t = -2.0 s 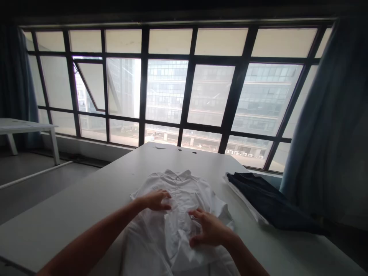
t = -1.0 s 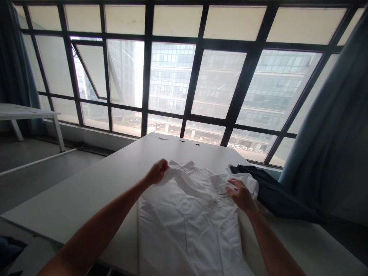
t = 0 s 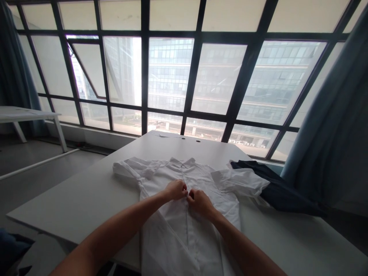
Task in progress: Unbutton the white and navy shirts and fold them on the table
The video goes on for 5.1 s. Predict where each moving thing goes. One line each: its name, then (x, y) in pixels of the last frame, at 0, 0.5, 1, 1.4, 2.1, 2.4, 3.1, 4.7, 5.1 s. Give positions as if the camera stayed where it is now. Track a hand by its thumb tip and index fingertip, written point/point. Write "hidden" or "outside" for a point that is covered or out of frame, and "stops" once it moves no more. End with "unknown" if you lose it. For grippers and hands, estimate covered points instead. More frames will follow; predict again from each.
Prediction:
left hand: (185, 193)/(186, 192) (190, 192)/(191, 193) (191, 194)/(193, 192) (189, 190)/(190, 193) (181, 179)/(179, 179) (186, 196)/(179, 201) (186, 196)/(186, 200) (192, 185)/(188, 188) (170, 168)/(168, 172)
right hand: (189, 197)/(188, 200) (190, 187)/(190, 197) (190, 190)/(191, 195) (191, 189)/(192, 193) (186, 191)/(191, 200) (186, 199)/(187, 205) (185, 198)/(189, 205) (188, 200)/(190, 204) (200, 233)/(202, 234)

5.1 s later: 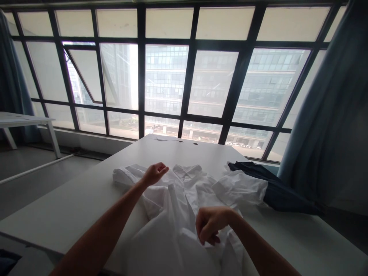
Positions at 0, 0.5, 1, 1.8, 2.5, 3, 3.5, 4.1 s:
white button-up shirt: (183, 216) (186, 229) (189, 230) (192, 231) (193, 230) (196, 233) (194, 233) (193, 231)
left hand: (169, 170)/(166, 174) (182, 195)/(173, 205) (177, 192)/(174, 185) (181, 187)/(177, 187) (188, 191)/(183, 199) (178, 185)/(181, 183) unknown
right hand: (201, 236)/(202, 237) (197, 205)/(209, 217) (195, 185)/(200, 190) (203, 184)/(202, 183) (207, 187)/(210, 187) (215, 188)/(218, 190) (214, 184)/(210, 182) (210, 189)/(205, 179)

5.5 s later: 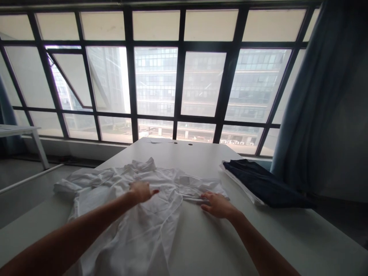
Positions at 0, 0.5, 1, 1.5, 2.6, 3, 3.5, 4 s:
white button-up shirt: (135, 209) (139, 184) (133, 186) (122, 188) stops
navy short-sleeved shirt: (263, 184) (263, 184) (261, 180) (234, 185) (194, 208) (185, 193) (200, 229) (198, 233)
left hand: (159, 193)/(153, 187) (158, 173)/(153, 167) unknown
right hand: (202, 207)/(199, 198) (203, 206)/(200, 196) (259, 191)/(264, 189) (210, 180)/(208, 180) (204, 199)/(206, 198) (212, 190)/(213, 188) (209, 190)/(211, 185) (227, 199)/(218, 195)

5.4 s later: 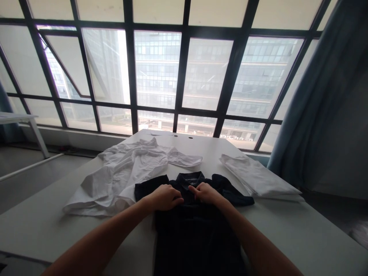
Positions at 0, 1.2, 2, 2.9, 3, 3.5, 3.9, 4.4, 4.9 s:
navy short-sleeved shirt: (195, 222) (193, 225) (196, 227) (199, 214) (199, 212) (199, 212) (199, 212) (190, 212) (194, 223)
left hand: (183, 201)/(180, 204) (175, 189)/(178, 180) (179, 184)/(176, 189) unknown
right hand: (189, 188)/(197, 198) (195, 184)/(194, 184) (197, 181)/(200, 184) (141, 233)/(138, 224) unknown

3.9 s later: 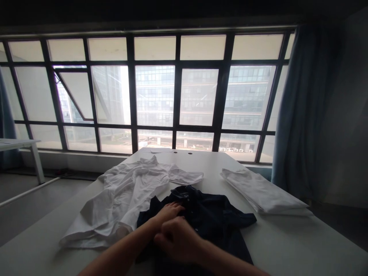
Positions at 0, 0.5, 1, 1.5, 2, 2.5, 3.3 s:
navy short-sleeved shirt: (204, 227) (195, 234) (199, 247) (199, 244) (200, 245) (199, 246) (202, 247)
right hand: (166, 223)/(169, 227) (192, 205)/(193, 210) (193, 206)/(195, 209) (201, 198)/(203, 203) (196, 216)/(197, 219) (198, 213)/(200, 216) (197, 219)/(197, 220)

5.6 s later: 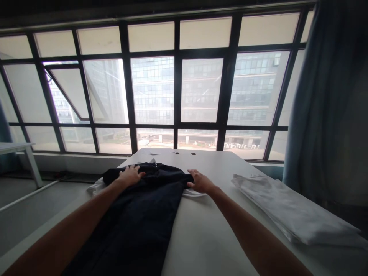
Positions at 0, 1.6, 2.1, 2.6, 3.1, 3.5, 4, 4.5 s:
navy short-sleeved shirt: (144, 213) (115, 250) stops
white long-sleeved shirt: (290, 212) (191, 230) outside outside (213, 264) (208, 275) (222, 271) outside
right hand: (189, 184)/(189, 170) (232, 231)/(235, 222) (224, 222)/(220, 213) (210, 268)/(211, 260) (249, 243)/(244, 235) (222, 273)/(225, 273) (325, 196)/(294, 194) (216, 245)/(223, 250)

